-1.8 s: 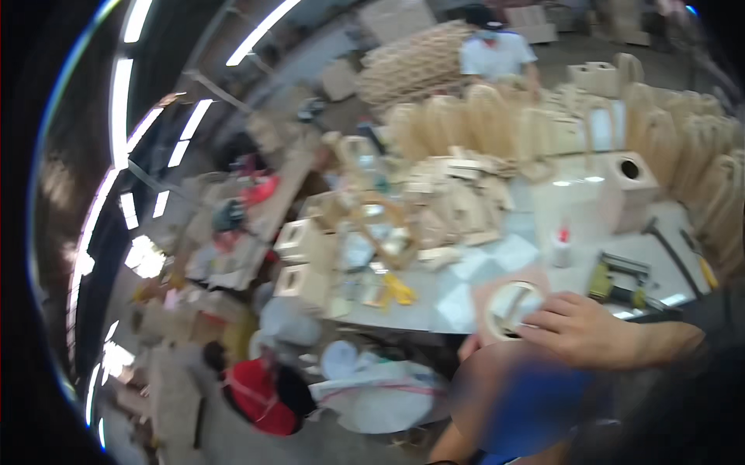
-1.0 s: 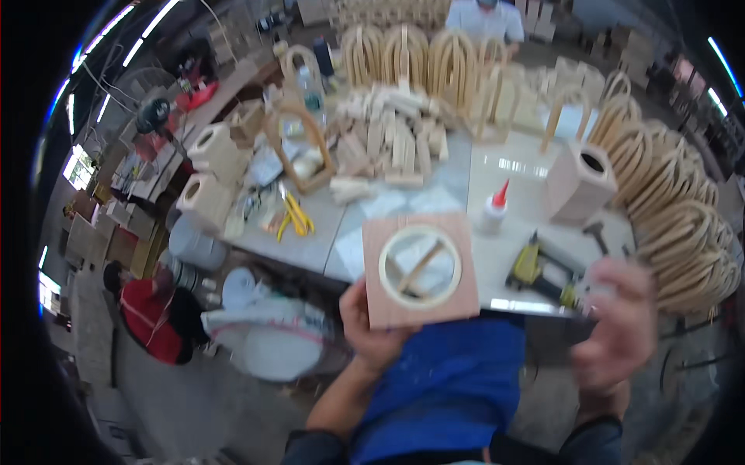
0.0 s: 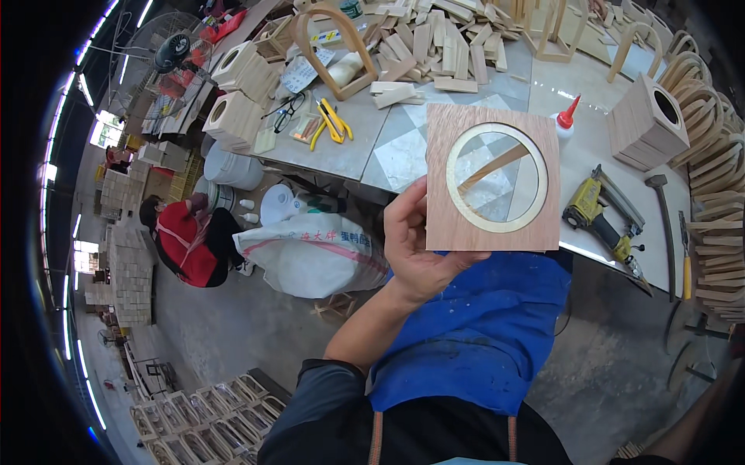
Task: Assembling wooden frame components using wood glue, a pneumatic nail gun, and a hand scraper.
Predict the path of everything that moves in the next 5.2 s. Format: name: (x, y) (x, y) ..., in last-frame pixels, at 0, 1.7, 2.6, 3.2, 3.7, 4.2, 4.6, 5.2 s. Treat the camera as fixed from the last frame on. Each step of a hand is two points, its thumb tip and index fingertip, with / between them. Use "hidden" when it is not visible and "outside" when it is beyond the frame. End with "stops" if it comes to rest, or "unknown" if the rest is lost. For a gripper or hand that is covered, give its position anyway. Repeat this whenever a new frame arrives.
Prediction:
wooden arched frame with square round-holed base: (495, 178) (484, 167) (479, 164) (478, 165) (478, 165) (484, 166) (489, 163) (452, 153)
left hand: (490, 255)/(422, 178) (473, 249)/(396, 171) (465, 243)/(384, 162) (463, 239)/(387, 163) (463, 238)/(389, 163) (462, 248)/(392, 174) (463, 242)/(400, 172) (377, 192)/(375, 126)
right hand: (693, 339)/(699, 286) (651, 398)/(676, 347) (510, 241)/(548, 193) (508, 237)/(544, 200) (508, 237)/(544, 201) (517, 237)/(551, 200) (517, 236)/(551, 199) (525, 185)/(541, 137)

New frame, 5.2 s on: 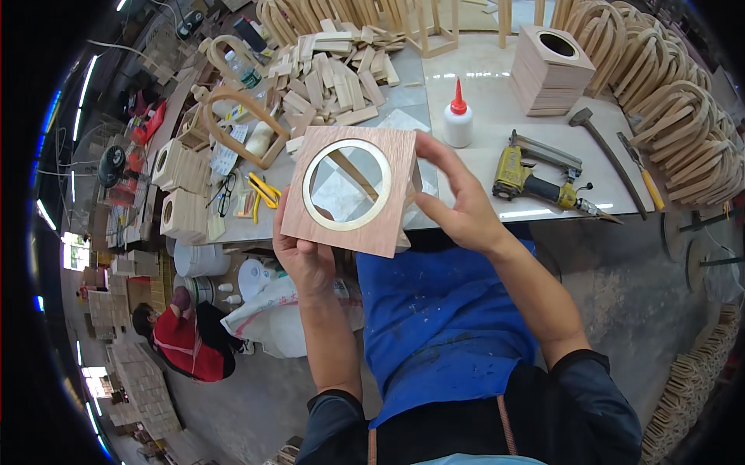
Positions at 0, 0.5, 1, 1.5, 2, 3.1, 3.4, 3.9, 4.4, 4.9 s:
wooden arched frame with square round-holed base: (353, 189) (345, 166) (344, 175) (349, 177) (354, 178) (346, 202) (350, 207) (352, 212) (356, 208) (354, 184)
left hand: (302, 247)/(289, 190) (314, 249)/(283, 208) (334, 235)/(286, 204) (340, 241)/(292, 208) (350, 246)/(300, 214) (297, 262)/(298, 208) (302, 257)/(301, 207) (313, 249)/(292, 194) (311, 249)/(296, 184) (280, 209)/(291, 175)
right hand: (430, 189)/(426, 139) (401, 196)/(395, 162) (406, 209)/(415, 159) (403, 211)/(413, 167) (412, 216)/(420, 174) (423, 174)/(415, 126) (413, 192)/(392, 144) (415, 193)/(398, 153) (421, 193)/(407, 153) (419, 185)/(408, 143)

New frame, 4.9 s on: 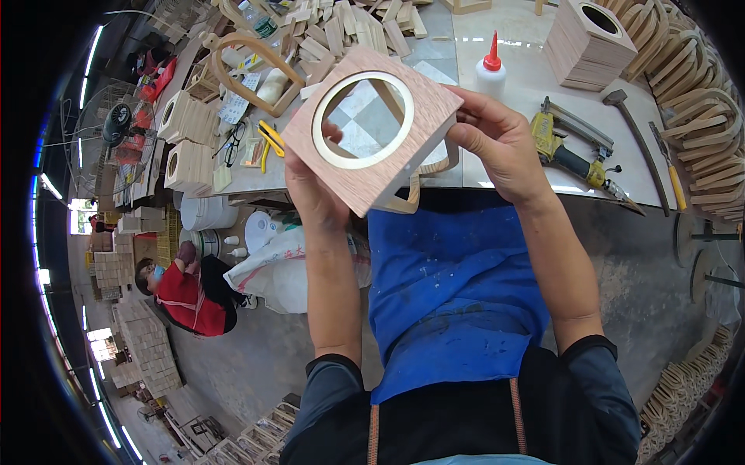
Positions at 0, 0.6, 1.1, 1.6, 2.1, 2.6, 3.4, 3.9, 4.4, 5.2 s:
wooden arched frame with square round-holed base: (372, 130) (366, 115) (367, 106) (378, 107) (365, 118) (373, 113) (386, 120) (380, 121) (383, 122) (409, 125)
left hand: (287, 156)/(302, 121) (370, 174)/(315, 157) (397, 170)/(342, 162) (397, 172)/(340, 161) (353, 170)/(319, 159) (365, 171)/(323, 160) (348, 191)/(300, 169) (355, 206)/(296, 156) (360, 198)/(304, 155) (414, 204)/(333, 162)
right hand: (446, 136)/(437, 90) (449, 122)/(457, 83) (411, 180)/(406, 115) (450, 222)/(419, 184) (557, 223)/(551, 203) (576, 212)/(577, 206) (438, 175)/(473, 102) (430, 184)/(455, 123) (434, 181)/(456, 123) (469, 180)/(492, 125)

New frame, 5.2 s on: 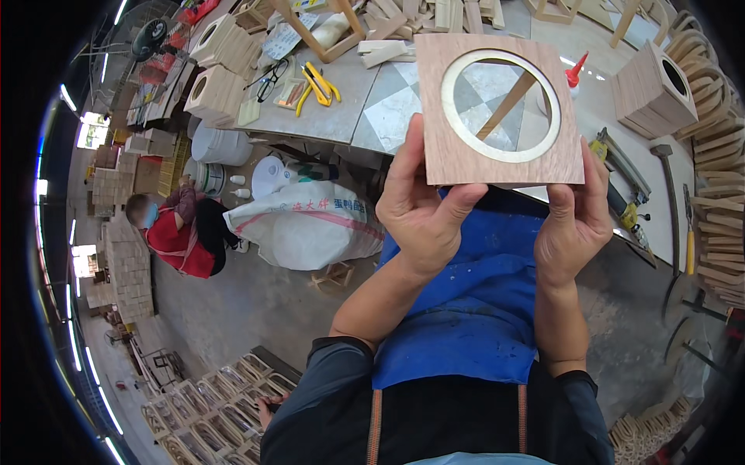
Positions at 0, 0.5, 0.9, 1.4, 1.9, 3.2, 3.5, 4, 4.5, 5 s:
wooden arched frame with square round-holed base: (499, 110) (496, 124) (486, 134) (499, 127) (476, 52) (456, 53) (451, 73) (447, 79) (401, 125) (401, 125)
left hand: (482, 192)/(404, 121) (493, 217)/(427, 145) (510, 204)/(449, 137) (498, 216)/(448, 151) (503, 98)/(445, 40) (432, 100)/(430, 108) (449, 95)/(432, 93) (456, 101)/(438, 97) (450, 145)/(459, 112) (331, 389)/(325, 383)
right hand: (541, 186)/(574, 140) (556, 200)/(580, 160) (580, 191)/(596, 153) (559, 202)/(574, 163) (564, 108)/(579, 75) (488, 128)/(490, 102) (478, 206)/(483, 178) (553, 328)/(554, 318) (536, 363)/(541, 356) (532, 462)/(531, 455)

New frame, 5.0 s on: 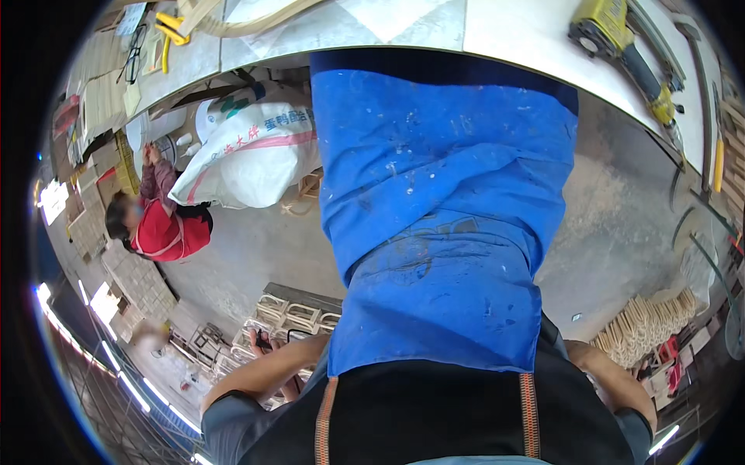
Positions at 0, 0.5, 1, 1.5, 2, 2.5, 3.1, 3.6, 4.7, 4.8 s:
left hand: (324, 337)/(318, 329) (279, 346)/(274, 340) (331, 276)/(341, 278) (352, 266)/(370, 255) (372, 242)/(373, 242) (349, 244)/(356, 255) (355, 214)/(362, 228) (366, 212)/(366, 229) (370, 223)/(375, 241) (370, 222)/(376, 240)
right hand: (545, 377)/(545, 366) (582, 346)/(588, 341) (634, 314)/(636, 299) (565, 205)/(534, 214) (515, 180)/(511, 193) (655, 176)/(632, 161) (379, 217)/(398, 225) (391, 199)/(411, 210) (396, 216)/(417, 225) (396, 216)/(418, 225)

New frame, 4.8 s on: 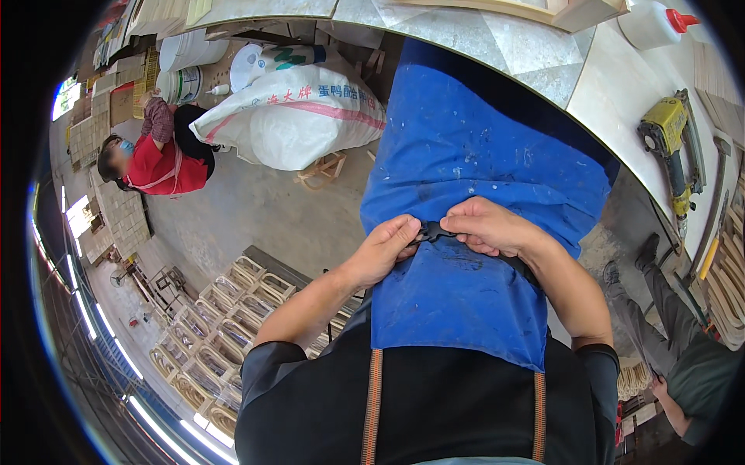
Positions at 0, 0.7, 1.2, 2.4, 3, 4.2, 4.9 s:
wooden arched frame with square round-holed base: (518, 9) (518, 9) (518, 9) (518, 9) outside hidden outside
left hand: (415, 221)/(414, 240) (418, 224)/(420, 240) (420, 225)/(423, 241) (564, 24)/outside unknown
right hand: (443, 223)/(462, 237) (443, 226)/(463, 240) (443, 225)/(462, 240) (508, 220)/(516, 219) (569, 211)/(572, 208) unknown

